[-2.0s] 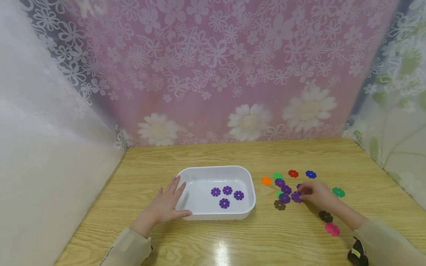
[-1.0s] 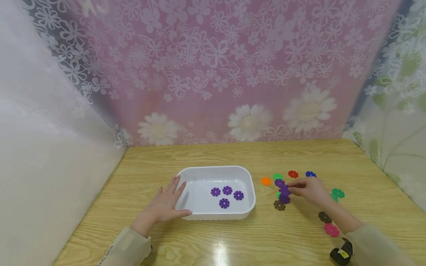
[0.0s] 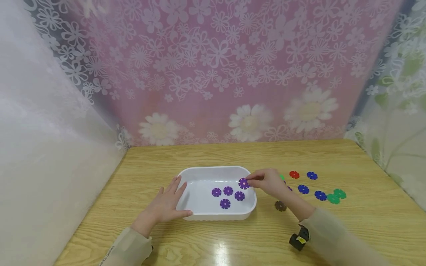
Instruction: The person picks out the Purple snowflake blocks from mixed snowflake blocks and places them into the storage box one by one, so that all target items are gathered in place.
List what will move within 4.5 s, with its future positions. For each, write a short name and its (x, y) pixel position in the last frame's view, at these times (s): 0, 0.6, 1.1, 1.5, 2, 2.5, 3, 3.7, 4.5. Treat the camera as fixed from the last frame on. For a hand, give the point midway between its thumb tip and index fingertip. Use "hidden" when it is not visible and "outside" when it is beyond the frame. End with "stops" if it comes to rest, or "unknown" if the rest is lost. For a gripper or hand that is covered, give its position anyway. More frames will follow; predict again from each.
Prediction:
purple snowflake block: (244, 183) (218, 187) (209, 193) (210, 202) stops
right hand: (251, 181) (225, 185) (214, 190) (219, 188) (236, 184) (258, 181) (282, 185) (290, 198) (290, 198)

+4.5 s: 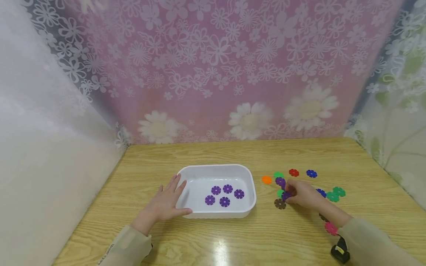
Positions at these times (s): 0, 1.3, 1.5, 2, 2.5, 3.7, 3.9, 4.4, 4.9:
purple snowflake block: (286, 195) (265, 181) (257, 178) (240, 174) (225, 176) (204, 196) stops
right hand: (290, 196) (271, 179) (263, 176) (247, 172) (231, 174) (209, 175) (212, 174) (231, 175) (259, 176)

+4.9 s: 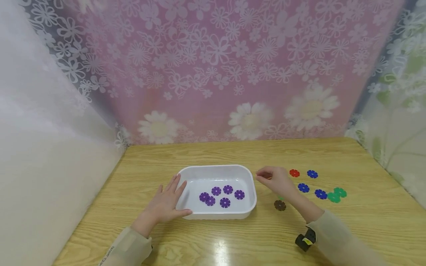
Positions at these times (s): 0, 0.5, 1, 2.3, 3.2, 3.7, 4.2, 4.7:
purple snowflake block: (287, 189) (287, 189) (287, 189) (287, 188) (287, 188) (276, 183) (258, 181) (245, 186)
right hand: (260, 177) (284, 180) (291, 187) (292, 189) (295, 187) (283, 182) (266, 180) (253, 185)

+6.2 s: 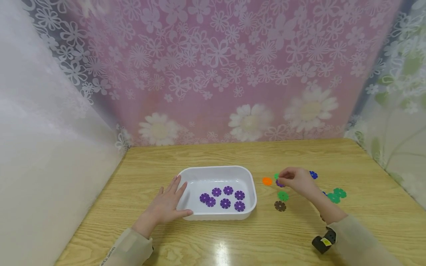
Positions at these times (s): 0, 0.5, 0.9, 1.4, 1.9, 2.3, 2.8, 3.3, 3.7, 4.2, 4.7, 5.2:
purple snowflake block: (280, 183) (280, 183) (280, 182) (281, 182) (281, 182) (281, 182) (278, 181) (267, 177) (254, 173) (231, 176) (214, 177) (207, 183)
right hand: (282, 179) (285, 177) (287, 181) (285, 183) (285, 183) (286, 182) (284, 179) (274, 175) (261, 172) (239, 173) (221, 174) (215, 173)

